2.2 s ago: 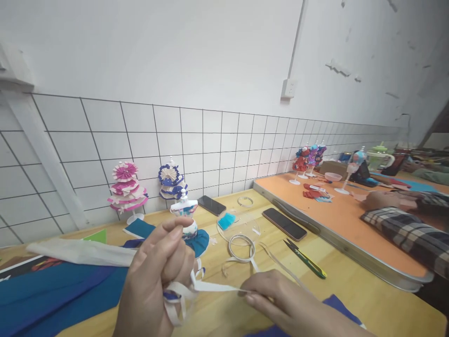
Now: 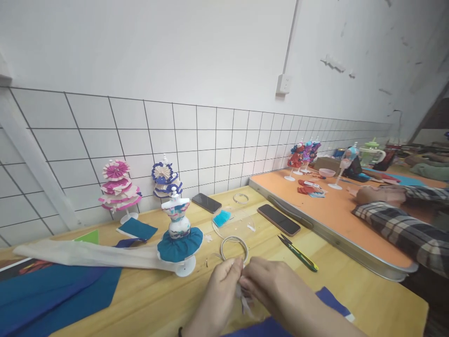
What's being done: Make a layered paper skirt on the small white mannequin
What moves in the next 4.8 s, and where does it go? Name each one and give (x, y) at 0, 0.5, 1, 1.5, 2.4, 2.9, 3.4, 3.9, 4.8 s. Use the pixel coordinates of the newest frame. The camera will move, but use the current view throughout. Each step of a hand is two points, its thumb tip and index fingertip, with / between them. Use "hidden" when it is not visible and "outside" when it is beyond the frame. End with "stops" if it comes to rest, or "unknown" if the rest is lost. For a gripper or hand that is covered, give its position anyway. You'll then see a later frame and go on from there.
crumpled white tape backing strips: (243, 296) (238, 292) (234, 287) (226, 266) (250, 252) (234, 278) (244, 272) (255, 264) (249, 264)
left hand: (243, 253)/(244, 278) (234, 250)/(241, 275) (230, 246)/(237, 274) (235, 264)/(232, 251) (237, 259)/(236, 250) (233, 251)/(222, 236) (218, 238)/(226, 237) (233, 258)/(225, 240) (250, 264)/(257, 268)
right hand: (244, 284)/(249, 299) (231, 280)/(238, 280) (233, 273)/(242, 280) (238, 279)/(228, 273) (258, 252)/(264, 269) (242, 275)/(238, 285) (254, 276)/(245, 284) (254, 259)/(253, 277) (249, 264)/(245, 279)

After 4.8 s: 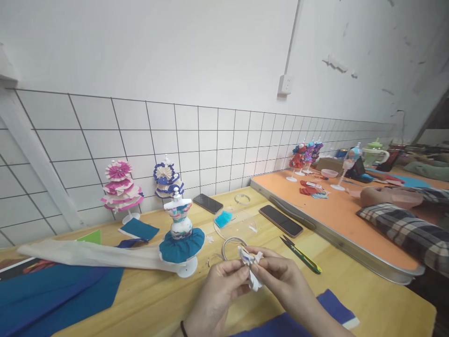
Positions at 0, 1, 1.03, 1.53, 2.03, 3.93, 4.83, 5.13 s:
crumpled white tape backing strips: (251, 265) (251, 266) (251, 266) (247, 267) (237, 270) hidden hidden hidden
white double-sided tape roll: (235, 250) (235, 250) (235, 250) (235, 250) (235, 250) (234, 253) (246, 237) (247, 233)
left hand: (253, 265)/(260, 268) (242, 262)/(253, 257) (242, 260)/(250, 255) (246, 265)/(247, 266) (241, 267)/(240, 267) (216, 271)/(228, 268) (216, 262)/(217, 255) (226, 260)/(229, 255)
right hand: (251, 265)/(248, 280) (250, 259)/(251, 275) (250, 260)/(251, 276) (247, 259)/(249, 261) (250, 281)/(233, 264) (241, 263)/(237, 272) (252, 251)/(249, 259) (253, 250)/(249, 252)

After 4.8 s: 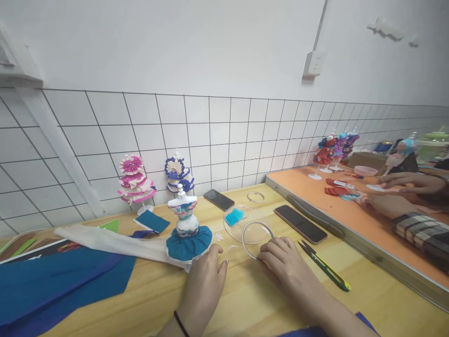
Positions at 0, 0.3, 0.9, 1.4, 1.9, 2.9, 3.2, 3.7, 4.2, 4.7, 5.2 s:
white double-sided tape roll: (257, 241) (259, 236) (256, 237) (246, 251) (244, 250) (242, 249) (246, 252) (260, 244) (265, 236) (260, 246) (261, 246)
left hand: (223, 263)/(225, 256) (234, 263)/(237, 257) (238, 257)/(237, 244) (241, 255)/(244, 249) (251, 265)/(250, 249) (255, 268)/(249, 251) (263, 275)/(257, 257) (248, 268)/(249, 248) outside (242, 284)/(233, 270) (234, 266)/(241, 265)
right hand: (263, 257)/(260, 265) (265, 256)/(260, 257) (263, 258)/(256, 258) (262, 270)/(254, 266) (258, 267)/(252, 273) (257, 266)/(248, 249) (253, 264)/(246, 248) (257, 253)/(252, 248) (264, 243)/(266, 247) (257, 262)/(257, 266) (258, 262)/(258, 265)

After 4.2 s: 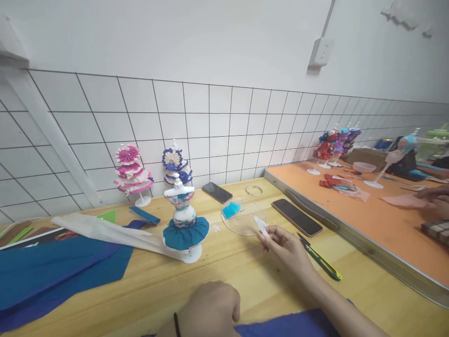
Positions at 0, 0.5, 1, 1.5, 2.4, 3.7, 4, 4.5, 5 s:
white double-sided tape roll: (262, 228) (256, 238) (258, 238) (261, 230) (235, 250) (236, 251) (236, 251) (232, 248) (247, 263)
left hand: outside/(241, 327) (237, 273)/(229, 260) (230, 256)/(236, 256) (241, 266)/(235, 253) (243, 253)/(250, 257) (243, 260)/(241, 263) (237, 254)/(240, 261) (254, 269)/(250, 268) (252, 264)/(247, 272)
right hand: (261, 235)/(262, 239) (253, 252)/(252, 257) (253, 253)/(253, 256) (260, 245)/(259, 250) (260, 262)/(250, 254) (251, 263)/(246, 270) (251, 276)/(240, 271) (254, 266)/(250, 269) (259, 246)/(250, 262)

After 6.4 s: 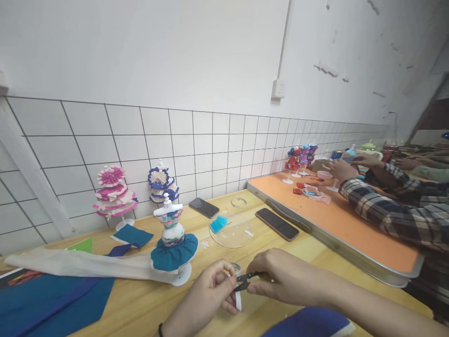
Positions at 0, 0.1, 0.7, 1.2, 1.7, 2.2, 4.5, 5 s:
yellow and black thread snips: (251, 279) (251, 279) (251, 281) (253, 286) (255, 288) (252, 297) (268, 322) (273, 269)
left hand: (245, 275)/(238, 283) (244, 275)/(239, 283) (243, 276)/(238, 284) (242, 274)/(238, 282) (245, 281)/(241, 291) (237, 269)/(230, 275) (235, 274)/(240, 280) (236, 273)/(239, 278)
right hand: (252, 288)/(257, 292) (251, 290)/(255, 292) (252, 290)/(255, 293) (253, 292)/(258, 297) (255, 293)/(260, 303) (255, 302)/(253, 295) (284, 308)/(271, 280) (273, 272)/(264, 262)

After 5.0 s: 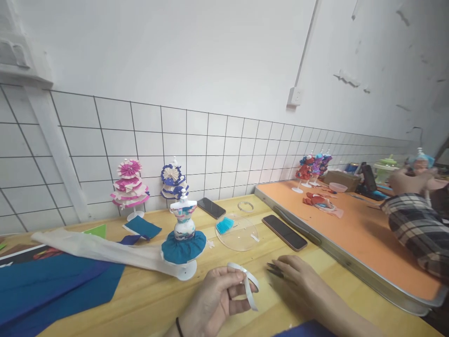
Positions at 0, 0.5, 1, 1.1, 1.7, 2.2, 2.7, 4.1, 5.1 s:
white double-sided tape roll: (243, 276) (242, 266) (280, 247) (283, 244) (265, 240) (264, 243) (266, 241) (214, 224) (212, 223)
left hand: (244, 273)/(247, 278) (240, 270)/(240, 274) (234, 259)/(232, 263) (236, 262)/(236, 268) (212, 276)/(226, 263) (208, 281)/(215, 265) (220, 294)/(224, 309) (174, 246)/(176, 248) (185, 243)/(192, 242)
right hand: (279, 278)/(271, 267) (250, 274)/(245, 254) (281, 261)/(271, 240) (285, 257)/(276, 237) (269, 249)/(263, 232) (271, 254)/(265, 239) (271, 255)/(266, 238) (209, 228)/(206, 230) (213, 232)/(206, 226)

